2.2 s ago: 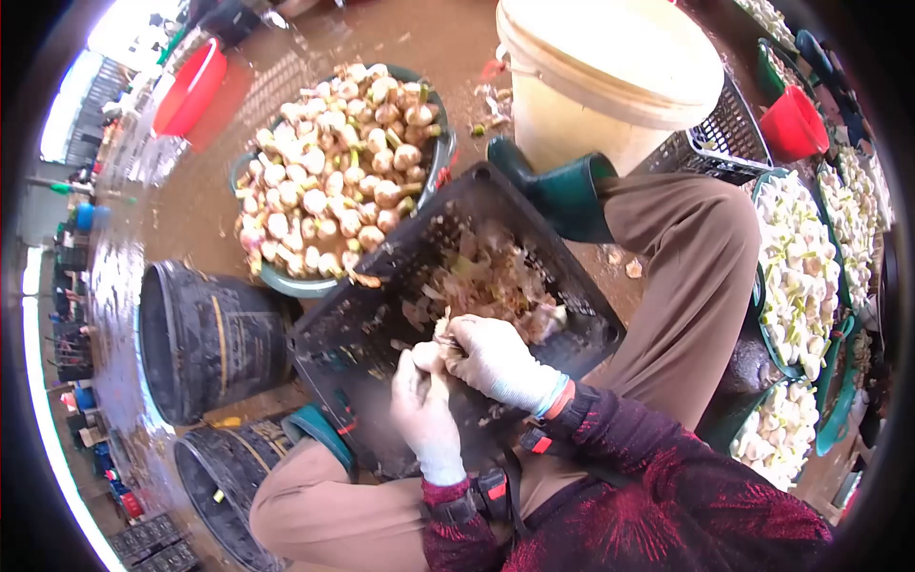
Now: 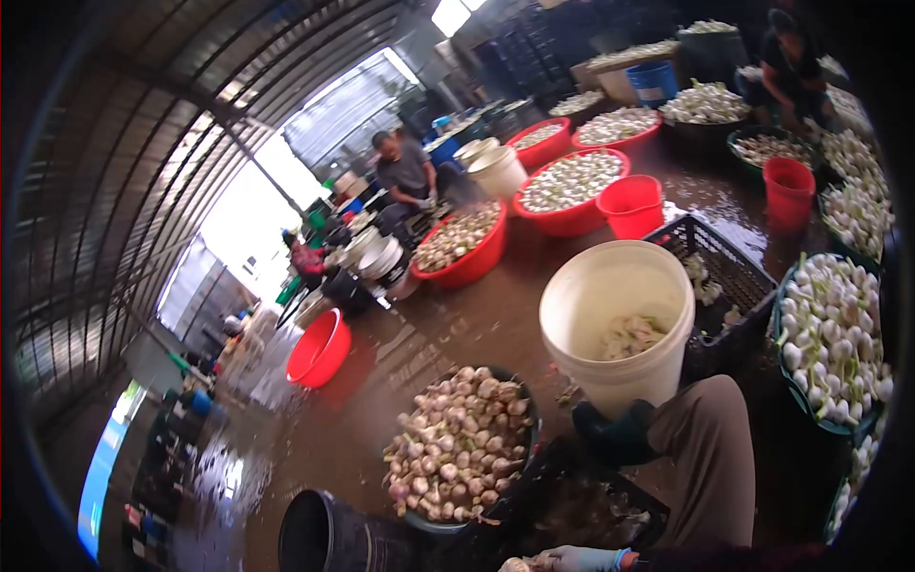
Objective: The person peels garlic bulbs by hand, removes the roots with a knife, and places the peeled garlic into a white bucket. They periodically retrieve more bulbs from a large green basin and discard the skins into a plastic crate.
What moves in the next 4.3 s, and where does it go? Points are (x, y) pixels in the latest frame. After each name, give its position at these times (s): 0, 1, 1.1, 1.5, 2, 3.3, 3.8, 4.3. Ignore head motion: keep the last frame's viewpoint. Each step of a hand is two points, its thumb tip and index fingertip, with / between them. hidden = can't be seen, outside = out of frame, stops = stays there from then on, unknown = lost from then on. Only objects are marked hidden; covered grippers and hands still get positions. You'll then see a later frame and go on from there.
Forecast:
small paring knife: hidden hidden hidden hidden (528, 551) (553, 545) hidden hidden
left hand: (505, 569)/outside (520, 564)/(532, 564) (518, 562)/(535, 563) (517, 564)/(528, 565) (505, 560)/(513, 558) (516, 561)/(516, 554) unknown
right hand: (533, 563)/outside (538, 567)/(545, 563) (540, 571)/(552, 560) outside/(550, 569) outside/(532, 553) (541, 559)/(547, 563) unknown

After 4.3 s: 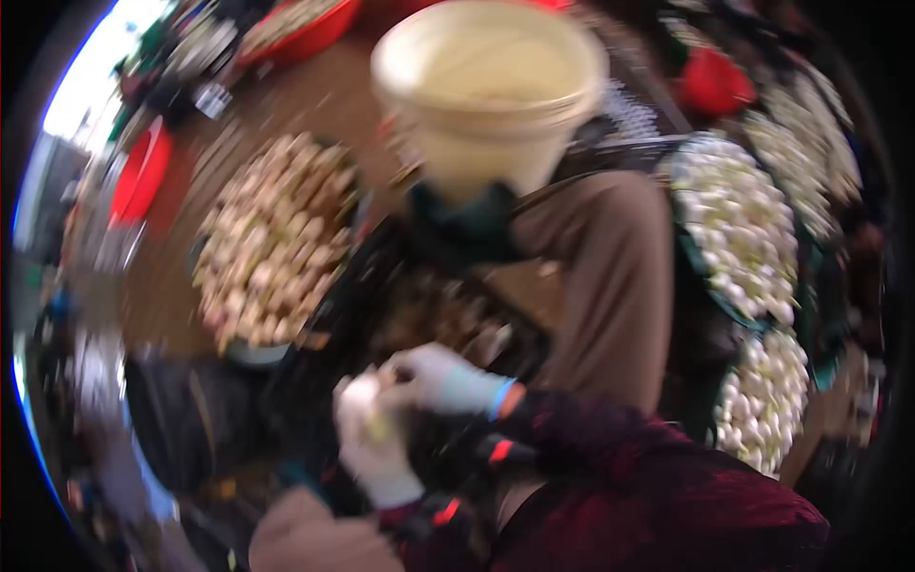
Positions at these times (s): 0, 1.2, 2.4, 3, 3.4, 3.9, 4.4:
small paring knife: hidden hidden hidden (394, 358) (349, 330) (373, 393) (381, 396)
garlic bulb with green stem: (366, 399) (339, 409) (119, 438) hidden hidden hidden hidden
garlic bulb with green stem: hidden hidden hidden (289, 281) (254, 336) (361, 410) (364, 411)
left hand: (382, 401)/(351, 382) (336, 423)/(345, 400) (143, 413)/(160, 376) (304, 302)/(300, 280) (233, 344)/(244, 328) (341, 421)/(350, 402) (343, 416)/(361, 399)
right hand: (384, 404)/(387, 385) (388, 392)/(396, 387) (386, 367)/(396, 371) (397, 364)/(409, 360) (366, 364)/(356, 348) (373, 404)/(361, 388) (388, 395)/(388, 387)

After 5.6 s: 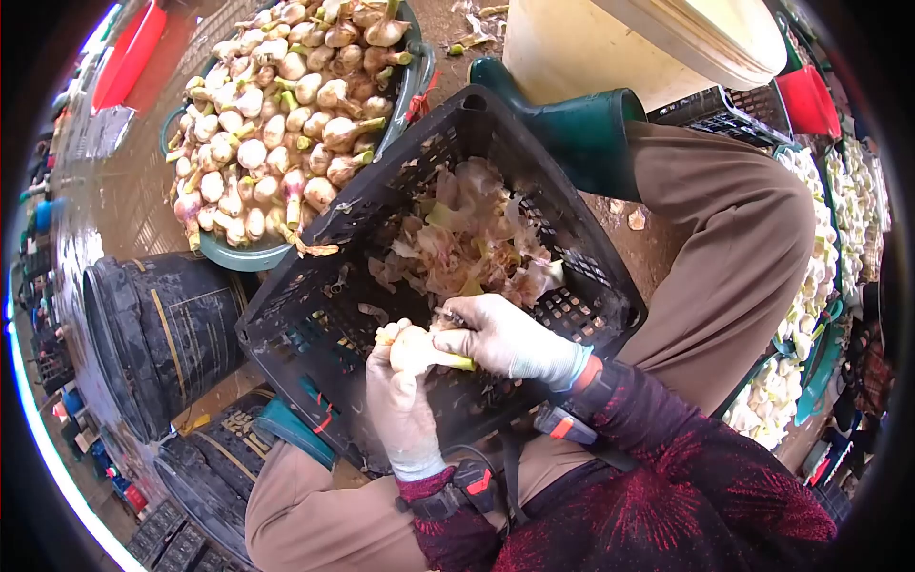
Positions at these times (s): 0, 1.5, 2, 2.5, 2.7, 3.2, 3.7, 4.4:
small paring knife: (449, 316) (474, 272) (441, 317) (491, 258) (430, 313) (457, 288) (451, 303) (424, 283)
garlic bulb with green stem: (415, 350) (396, 366) (401, 362) (396, 333) (393, 342) (386, 342) (76, 428) hidden
left hand: (408, 360)/(391, 329) (383, 372)/(378, 339) (397, 378)/(378, 345) (390, 362)/(392, 341) (385, 371)/(390, 350) (387, 370)/(396, 349) (101, 351)/(115, 316) (225, 181)/(221, 176)
right hand: (434, 343)/(440, 336) (449, 299)/(447, 291) (431, 345)/(429, 334) (474, 280)/(466, 260) (425, 360)/(418, 308) (442, 292)/(461, 297) (444, 314)/(461, 315) (431, 326)/(424, 303)

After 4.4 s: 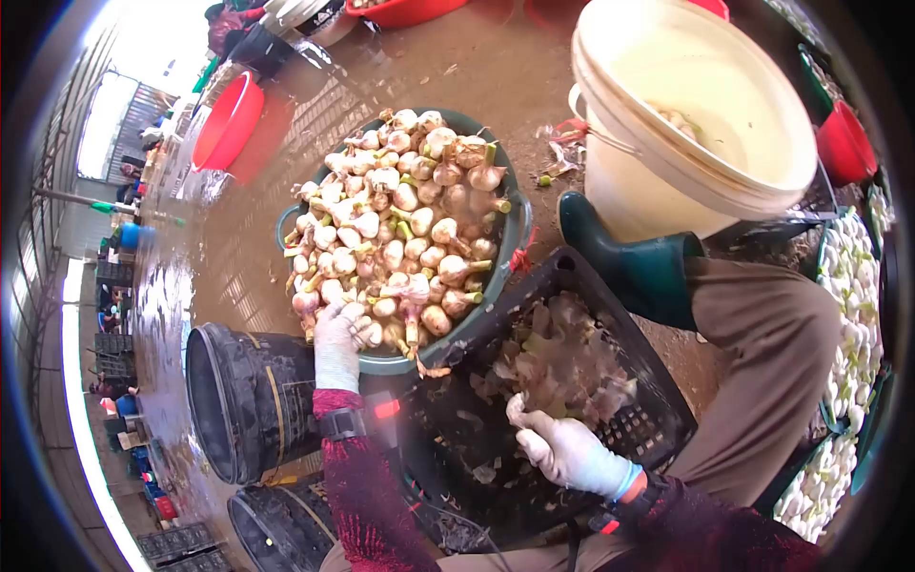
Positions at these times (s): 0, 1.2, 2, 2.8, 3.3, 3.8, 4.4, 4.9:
small paring knife: (520, 409) hidden hidden hidden (524, 464) (536, 451) (527, 440) (557, 419)
garlic bulb with stem: (352, 315) (473, 495) (486, 487) (489, 490) (502, 475) (510, 476) (510, 467) (497, 481)
left hand: (354, 301)/(349, 295) (452, 490)/(474, 466) (470, 478)/(483, 460) (474, 485)/(488, 459) (486, 466)/(496, 459) (494, 487)/(489, 456) (489, 486)/(492, 461) (457, 491)/(471, 463)
right hand: (522, 442)/(519, 423) (498, 505)/(492, 493) (506, 504)/(511, 490) (510, 499)/(516, 500) (519, 480)/(528, 464) (518, 470)/(520, 473) (517, 455)/(526, 446) (542, 426)/(551, 419)

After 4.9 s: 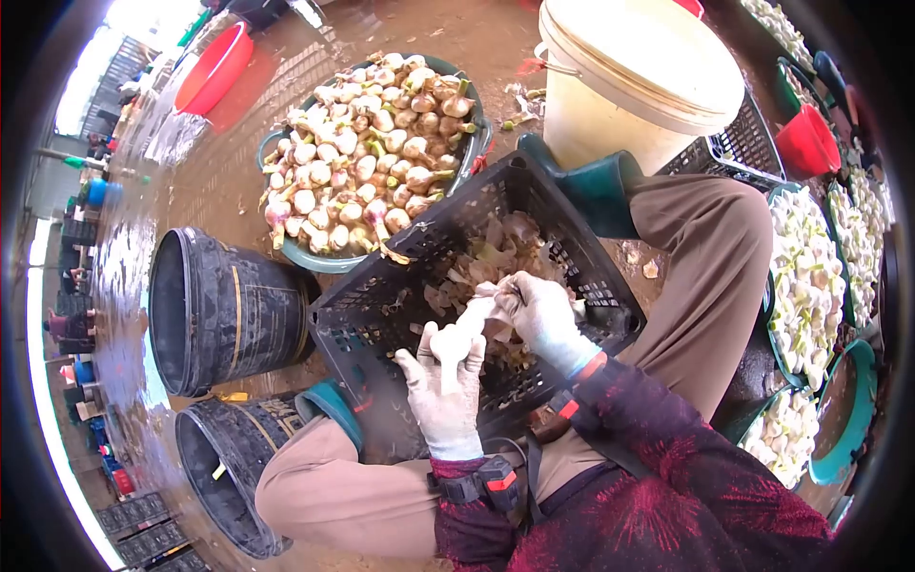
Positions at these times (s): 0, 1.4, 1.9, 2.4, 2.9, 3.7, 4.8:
small paring knife: (509, 292) (491, 302) (484, 309) (467, 240) hidden hidden (509, 253)
garlic bulb with long stem: hidden (353, 209) (364, 200) (377, 261) (443, 351) (452, 358) (450, 330)
left hand: (412, 354)/(426, 327) (361, 206)/(350, 201) (373, 196)/(361, 204) (339, 247)/(372, 245) (414, 335)/(446, 336) (447, 341)/(461, 337) (444, 345)/(439, 329)
right hand: (495, 297)/(503, 293) (489, 314)/(491, 304) (482, 323)/(487, 317) (468, 297)/(462, 253) (475, 356)/(464, 342) (470, 362)/(478, 348) (519, 279)/(521, 254)

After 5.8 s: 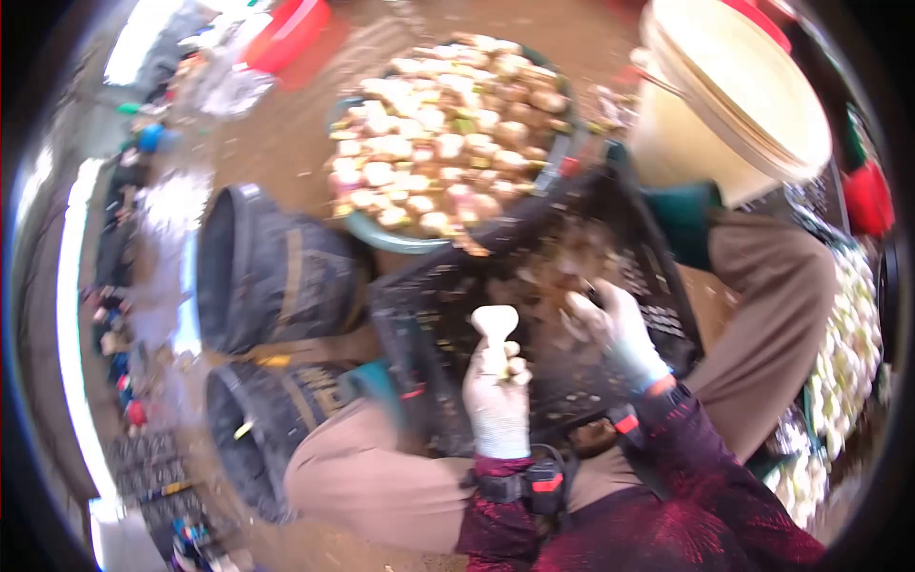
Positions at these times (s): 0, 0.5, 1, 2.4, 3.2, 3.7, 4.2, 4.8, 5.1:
small paring knife: (592, 296) (561, 320) (555, 318) hidden hidden hidden (619, 269) (572, 298) (556, 321)
garlic bulb with long stem: (495, 325) (205, 260) hidden hidden hidden hidden hidden hidden hidden
pinkish garlic bulb: hidden hidden (461, 188) (501, 352) (530, 351) (542, 322) (515, 330) (537, 317) (532, 320)
left hand: (482, 347)/(496, 333) (323, 198)/(345, 184) (475, 193)/(467, 197) (506, 328)/(482, 350) (519, 333)/(519, 329) (533, 334)/(535, 323) (516, 343)/(511, 325) (547, 330)/(542, 313) (540, 331)/(538, 313)
right hand: (573, 299)/(576, 306) (556, 327)/(568, 328) (552, 324)/(556, 321) (528, 365)/(522, 355) (542, 366)/(549, 370) (552, 326)/(553, 319) (599, 281)/(605, 270) (565, 312)/(569, 315) (550, 329)/(560, 319)

